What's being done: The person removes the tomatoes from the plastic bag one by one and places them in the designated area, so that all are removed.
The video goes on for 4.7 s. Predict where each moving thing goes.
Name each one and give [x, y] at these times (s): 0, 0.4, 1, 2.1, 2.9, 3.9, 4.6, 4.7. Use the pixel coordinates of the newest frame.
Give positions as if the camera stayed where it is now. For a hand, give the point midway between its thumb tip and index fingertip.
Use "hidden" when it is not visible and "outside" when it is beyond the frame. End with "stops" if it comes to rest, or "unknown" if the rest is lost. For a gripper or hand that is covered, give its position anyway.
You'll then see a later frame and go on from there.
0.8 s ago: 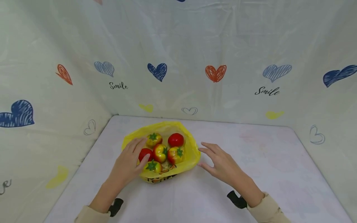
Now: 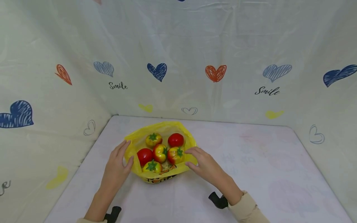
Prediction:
yellow-red tomato: [176, 155] [176, 155] [176, 155] [176, 154] [176, 154] [177, 153] [189, 153] [192, 153]
right hand: [183, 160] [178, 159] [174, 159] [174, 155] [174, 155] [174, 155] [187, 155] [190, 155]

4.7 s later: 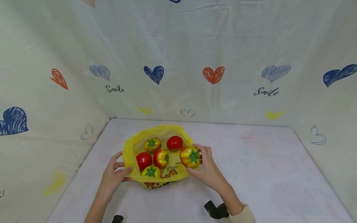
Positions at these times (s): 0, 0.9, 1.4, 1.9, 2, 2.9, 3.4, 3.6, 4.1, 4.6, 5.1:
yellow-red tomato: [190, 157] [214, 150] [219, 151] [220, 152] [220, 151] [216, 149] stops
right hand: [188, 159] [213, 151] [219, 152] [220, 152] [220, 152] [220, 151] [222, 154] [222, 153] [215, 155] [191, 162] [169, 166]

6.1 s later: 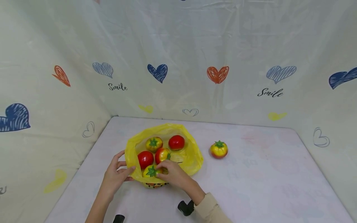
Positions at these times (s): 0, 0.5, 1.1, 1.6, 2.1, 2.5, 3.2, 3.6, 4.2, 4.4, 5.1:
yellow-red tomato: [152, 172] [152, 173] [152, 173] [152, 173] [149, 174] [149, 174] [154, 170] [161, 168] [174, 167] [180, 168] [201, 162]
right hand: [153, 175] [152, 176] [152, 175] [151, 175] [149, 176] [148, 176] [152, 172] [159, 169] [172, 169] [178, 169] [201, 164]

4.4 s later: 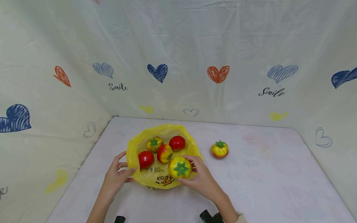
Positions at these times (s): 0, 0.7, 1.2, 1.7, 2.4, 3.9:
yellow-red tomato: [180, 168] [202, 162] [217, 158] [229, 154] [237, 155] [239, 151]
right hand: [179, 169] [201, 164] [217, 160] [230, 155] [239, 155] [244, 153]

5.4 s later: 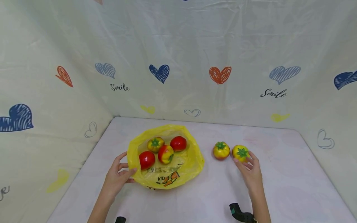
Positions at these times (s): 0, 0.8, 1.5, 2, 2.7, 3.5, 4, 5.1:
right hand: [243, 156] [196, 156] [173, 153] [165, 151] [160, 152] [159, 156] [161, 159] [170, 154]

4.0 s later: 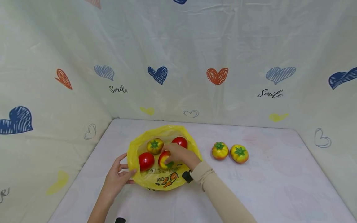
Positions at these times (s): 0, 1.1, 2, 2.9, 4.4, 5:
yellow-red tomato: [166, 160] [170, 158] [187, 164] [214, 165] [230, 169] [230, 168]
right hand: [160, 160] [168, 155] [189, 161] [219, 163] [237, 168] [238, 167]

